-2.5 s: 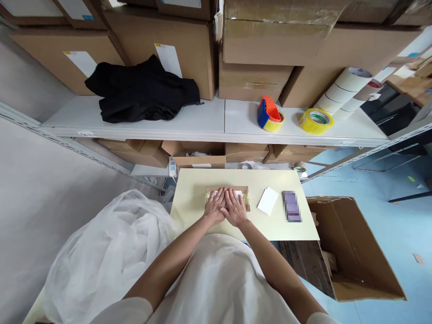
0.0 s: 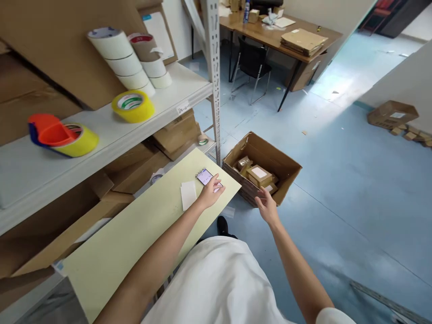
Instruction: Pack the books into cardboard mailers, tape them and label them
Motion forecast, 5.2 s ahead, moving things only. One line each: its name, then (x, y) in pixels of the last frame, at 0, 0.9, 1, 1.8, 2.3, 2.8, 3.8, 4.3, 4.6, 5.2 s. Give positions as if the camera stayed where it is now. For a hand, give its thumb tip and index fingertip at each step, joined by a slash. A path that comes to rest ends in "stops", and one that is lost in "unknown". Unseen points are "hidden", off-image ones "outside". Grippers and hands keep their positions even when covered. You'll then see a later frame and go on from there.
small orange book: hidden hidden hidden outside outside outside outside outside outside (122, 278)
left hand: (225, 188)/(219, 175) (173, 253)/(174, 251) (167, 257)/(167, 254) outside outside outside unknown
right hand: (256, 197)/(260, 187) (208, 194)/(208, 186) (204, 197)/(203, 189) outside outside outside outside outside outside/(102, 313) (117, 249)/(126, 241)

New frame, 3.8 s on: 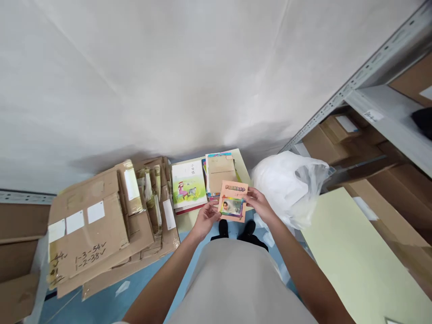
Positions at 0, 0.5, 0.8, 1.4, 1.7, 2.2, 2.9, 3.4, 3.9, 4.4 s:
small orange book: (233, 201) (335, 244) (405, 294) outside outside outside outside outside outside outside
left hand: (223, 213)/(219, 204) (317, 246)/(307, 235) (373, 285)/(357, 274) (413, 298)/(391, 285) (407, 277)/(386, 270) (411, 287)/(411, 281) (431, 303)/(414, 294) (428, 297)/(400, 280) outside/(405, 287) outside/(428, 299)
right hand: (245, 196)/(244, 191) (371, 251)/(356, 247) outside/(430, 304) outside outside outside outside outside outside outside

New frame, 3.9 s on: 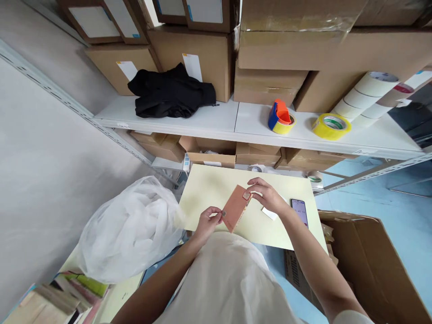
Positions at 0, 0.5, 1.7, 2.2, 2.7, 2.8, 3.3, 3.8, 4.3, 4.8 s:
small orange book: (236, 208) (237, 206) (212, 195) (204, 180) (202, 178) (201, 178) (199, 176) stops
orange and blue tape dispenser: (281, 118) (281, 118) (281, 118) (281, 118) (281, 118) (281, 118) (281, 118) (281, 118) (278, 117) (263, 181)
left hand: (222, 213)/(222, 213) (223, 213)/(225, 212) (197, 203)/(199, 195) (195, 182)/(196, 182) unknown
right hand: (250, 194)/(245, 193) (238, 187)/(235, 183) (214, 196)/(215, 194) unknown

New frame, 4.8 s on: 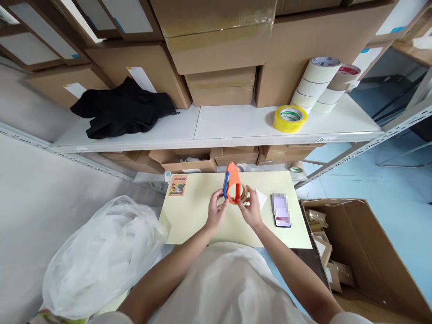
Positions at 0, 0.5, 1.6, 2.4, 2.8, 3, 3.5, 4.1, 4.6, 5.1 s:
orange and blue tape dispenser: (234, 184) (231, 202) (232, 202) stops
white foam wrap strip: hidden hidden hidden hidden hidden hidden (82, 253) (23, 275) outside outside
left hand: (228, 199)/(224, 191) (229, 211)/(225, 205) (231, 214)/(228, 210) (150, 260)/(150, 248) (125, 283)/(127, 277) (121, 294)/(123, 284) (81, 287)/(63, 280) (75, 271)/(74, 251) (86, 258)/(64, 247) (96, 221)/(102, 213)
right hand: (239, 200)/(246, 186) (234, 217)/(240, 204) (235, 219)/(238, 210) (194, 242)/(195, 238) (143, 256)/(136, 262) (138, 262)/(131, 270) (88, 250)/(92, 242) (9, 270)/(39, 250) outside outside

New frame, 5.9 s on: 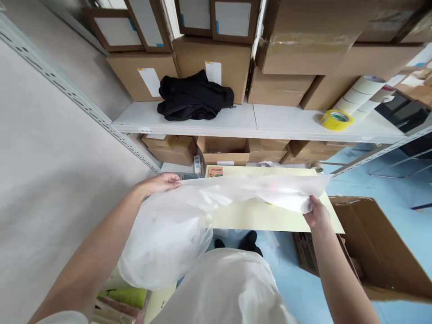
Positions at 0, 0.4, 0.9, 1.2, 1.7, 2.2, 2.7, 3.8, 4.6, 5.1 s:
small orange book: (215, 172) (215, 172) (215, 172) (215, 172) (215, 172) (216, 176) (219, 176) (252, 206) (252, 206) (262, 205)
white foam wrap strip: (243, 192) (219, 198) (218, 201) (217, 205) (218, 209) (222, 204) (222, 204) (222, 204) (223, 203) (233, 203)
left hand: (183, 187)/(180, 187) (183, 189)/(182, 166) (237, 211)/(237, 198) (234, 221)/(231, 203) (235, 224)/(229, 206) (213, 179)/(209, 179) (215, 183)/(215, 180) unknown
right hand: (310, 196)/(311, 194) (278, 209)/(279, 208) (264, 216)/(260, 205) (255, 219)/(252, 203) (257, 222)/(254, 208) (224, 185)/(226, 181) (224, 182)/(223, 181) (263, 213)/(262, 212) (260, 211)/(261, 210) (268, 213)/(270, 212)

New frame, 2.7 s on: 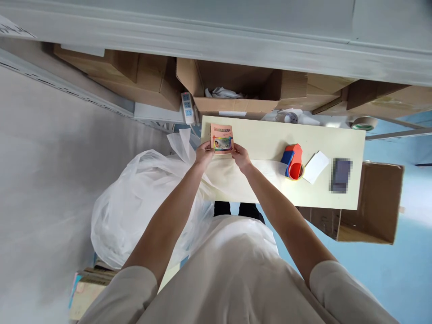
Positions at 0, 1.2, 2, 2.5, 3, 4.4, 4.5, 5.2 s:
small orange book: (222, 139) (262, 179) (263, 180) (276, 183) (262, 187) (274, 188) (279, 189) (264, 185)
white foam wrap strip: (223, 176) (223, 176) (226, 172) (239, 176) (235, 177) (248, 174) (254, 174) (240, 178)
right hand: (230, 151)/(228, 146) (275, 189)/(272, 185) (272, 189)/(272, 185) (284, 196)/(285, 192) (277, 189)/(259, 189) (281, 197)/(281, 192) (285, 197)/(286, 192) (256, 191)/(258, 184)

